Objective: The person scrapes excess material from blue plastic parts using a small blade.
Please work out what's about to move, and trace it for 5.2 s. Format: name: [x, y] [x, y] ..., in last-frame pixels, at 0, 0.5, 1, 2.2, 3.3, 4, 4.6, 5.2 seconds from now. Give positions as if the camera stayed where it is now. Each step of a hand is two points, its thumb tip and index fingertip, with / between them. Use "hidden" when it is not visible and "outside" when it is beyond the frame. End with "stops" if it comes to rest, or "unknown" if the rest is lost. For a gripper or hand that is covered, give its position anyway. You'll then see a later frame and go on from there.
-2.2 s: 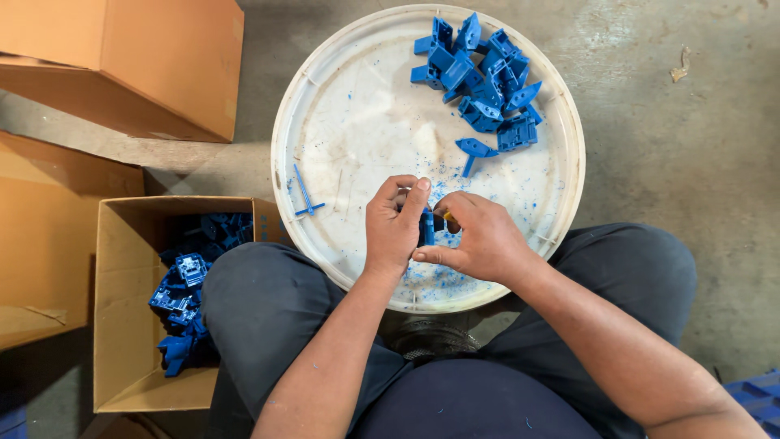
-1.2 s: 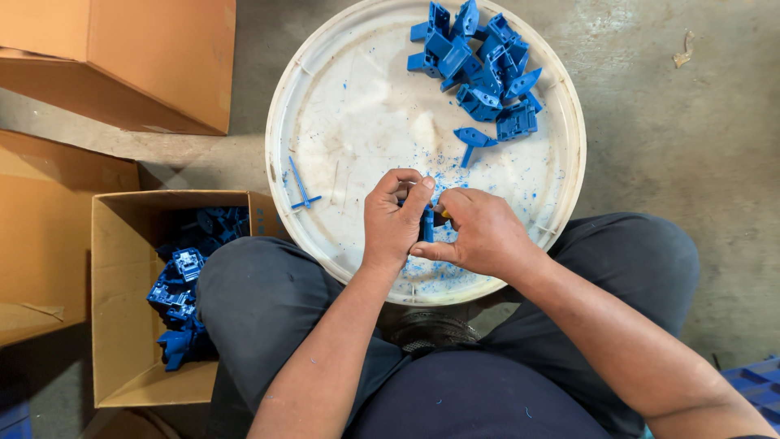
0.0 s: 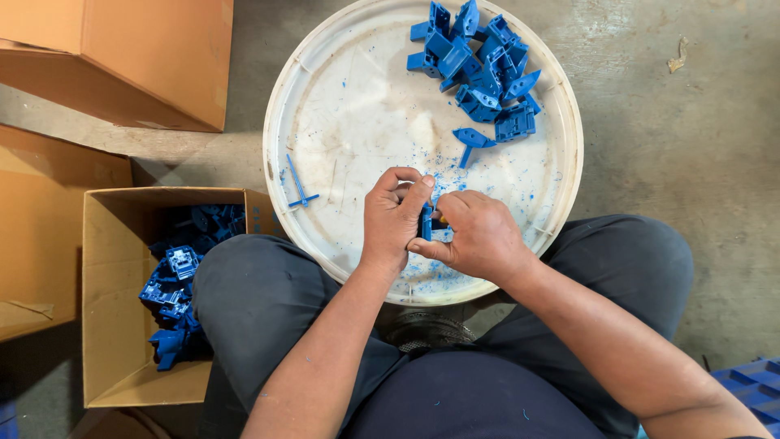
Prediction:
blue plastic part: [425, 221] [425, 219] [426, 217] [424, 214] [426, 218] [426, 213] [424, 200] [425, 196]
yellow utility knife: [442, 219] [444, 219] [445, 227] [444, 228] [453, 203] [445, 216] [456, 207] [453, 205]
left hand: [430, 180]/[423, 183] [427, 178]/[420, 179] [426, 177]/[419, 179] [417, 172]/[415, 181] [414, 175]/[418, 199] [418, 173]/[422, 204] [411, 178]/[420, 191] [427, 199]/[423, 202]
right hand: [409, 251]/[447, 224] [410, 250]/[447, 224] [410, 246]/[448, 228] [411, 241]/[450, 229] [419, 240]/[453, 202] [414, 244]/[448, 218] [426, 222]/[458, 221] [420, 223]/[457, 215]

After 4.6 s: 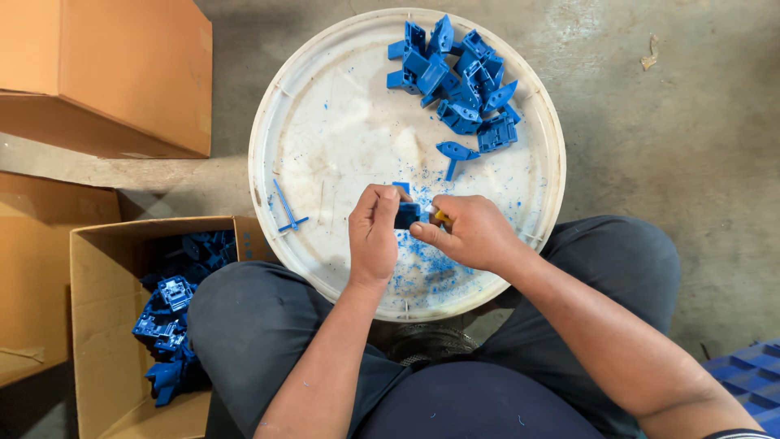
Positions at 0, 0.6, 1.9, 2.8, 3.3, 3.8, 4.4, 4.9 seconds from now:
yellow utility knife: [440, 216] [436, 214] [424, 228] [443, 234] [450, 222] [445, 196] [443, 214] [433, 220]
left hand: [393, 191]/[403, 203] [410, 211]/[406, 214] [382, 182]/[390, 204] [390, 185]/[392, 211] [391, 185]/[391, 213] [387, 184]/[394, 208] [401, 191]/[403, 204] [406, 193]/[405, 208]
right hand: [412, 233]/[443, 229] [406, 235]/[442, 223] [421, 222]/[418, 229] [414, 229]/[415, 227] [411, 233]/[413, 223] [435, 198]/[430, 185] [417, 246]/[432, 212] [405, 268]/[432, 221]

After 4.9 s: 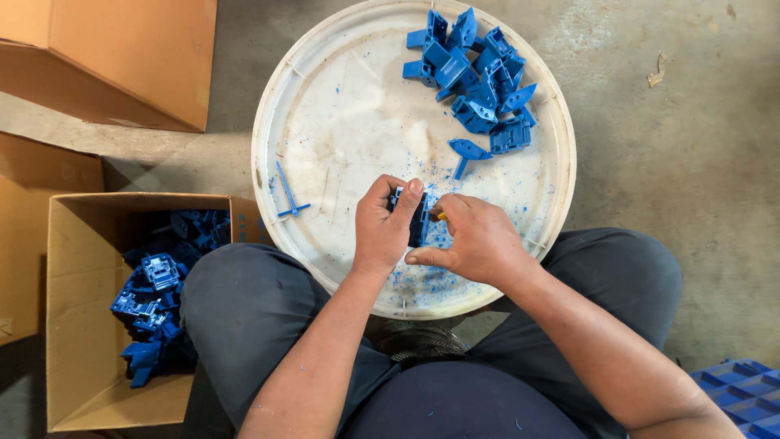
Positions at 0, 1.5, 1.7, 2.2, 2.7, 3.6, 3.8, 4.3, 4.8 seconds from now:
yellow utility knife: [441, 216] [438, 230] [437, 231] [439, 231] [439, 230] [447, 223] [445, 222] [442, 227] [443, 218]
left hand: [417, 185]/[413, 201] [418, 181]/[414, 200] [418, 181]/[412, 200] [415, 177]/[412, 198] [413, 175]/[410, 199] [383, 172]/[390, 188] [383, 178]/[393, 190] [379, 176]/[393, 193] [403, 177]/[397, 192]
right hand: [409, 262]/[439, 217] [406, 255]/[443, 231] [407, 256]/[444, 235] [406, 252]/[444, 235] [404, 251]/[444, 233] [414, 234]/[450, 235] [415, 229]/[446, 232] [414, 227]/[442, 234] [409, 247]/[439, 219]

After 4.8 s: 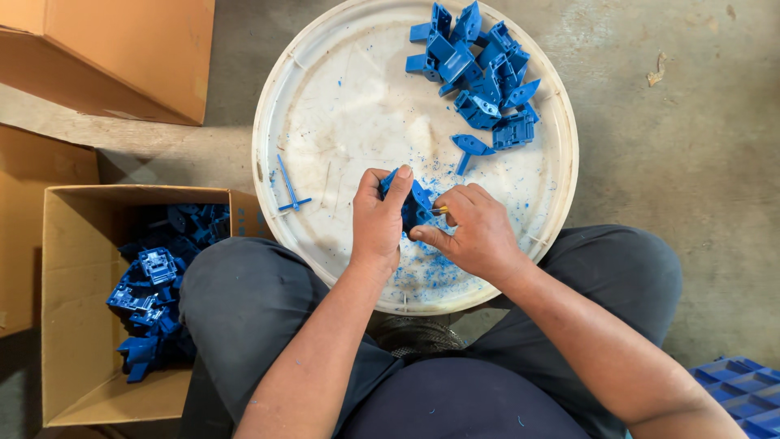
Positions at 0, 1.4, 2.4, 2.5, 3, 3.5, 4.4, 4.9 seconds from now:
blue plastic part: [413, 202] [414, 202] [419, 202] [419, 202] [419, 205] [418, 203] [460, 168] [559, 187]
yellow utility knife: [445, 211] [441, 233] [443, 212] [444, 215] [443, 218] [444, 226] [494, 198] [575, 235]
left hand: [405, 170]/[399, 185] [416, 169]/[402, 185] [401, 165]/[405, 180] [402, 165]/[405, 182] [404, 167]/[405, 188] [402, 168]/[404, 180] outside/[645, 436] outside
right hand: [410, 239]/[440, 212] [414, 248]/[448, 243] [415, 234]/[447, 217] [415, 234]/[449, 220] [415, 235]/[449, 224] [415, 237]/[452, 235] [473, 175]/[468, 179] [573, 200]/[572, 206]

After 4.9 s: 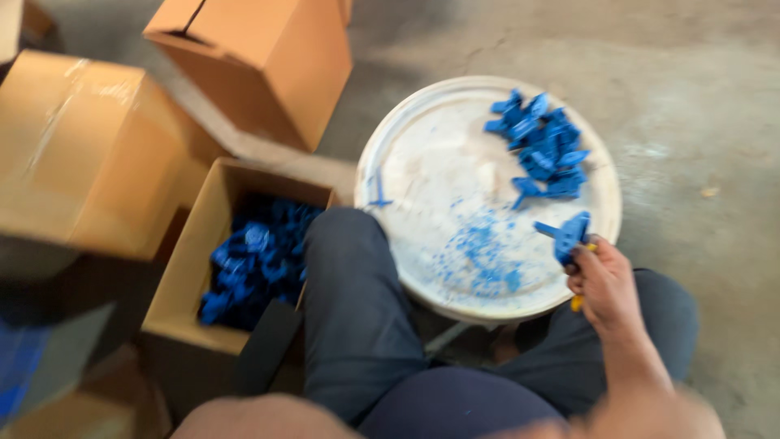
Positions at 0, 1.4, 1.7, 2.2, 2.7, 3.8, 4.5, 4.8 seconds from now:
blue plastic part: [569, 237] [577, 240] [570, 246] [566, 249] [558, 247] [471, 213] [472, 215] [474, 219]
yellow utility knife: [583, 278] [587, 295] [578, 301] [573, 304] [568, 301] [515, 279] [492, 245] [480, 259]
phone with black flip cover: [268, 348] [281, 314] [279, 313] [275, 315] [278, 319] [298, 321] stops
left hand: [577, 399]/[610, 385] [282, 334]/[254, 309] [286, 331]/[252, 314] [283, 334]/[247, 314] [285, 348]/[255, 318] [461, 193]/[469, 201] [466, 200]/[461, 198] [466, 205]/[464, 201]
right hand: [580, 248]/[579, 252] [590, 255]/[592, 270] [579, 255]/[580, 273] [572, 260]/[574, 276] [558, 258]/[562, 265] [510, 276]/[492, 271] [501, 259]/[496, 245] [493, 269]/[479, 270]

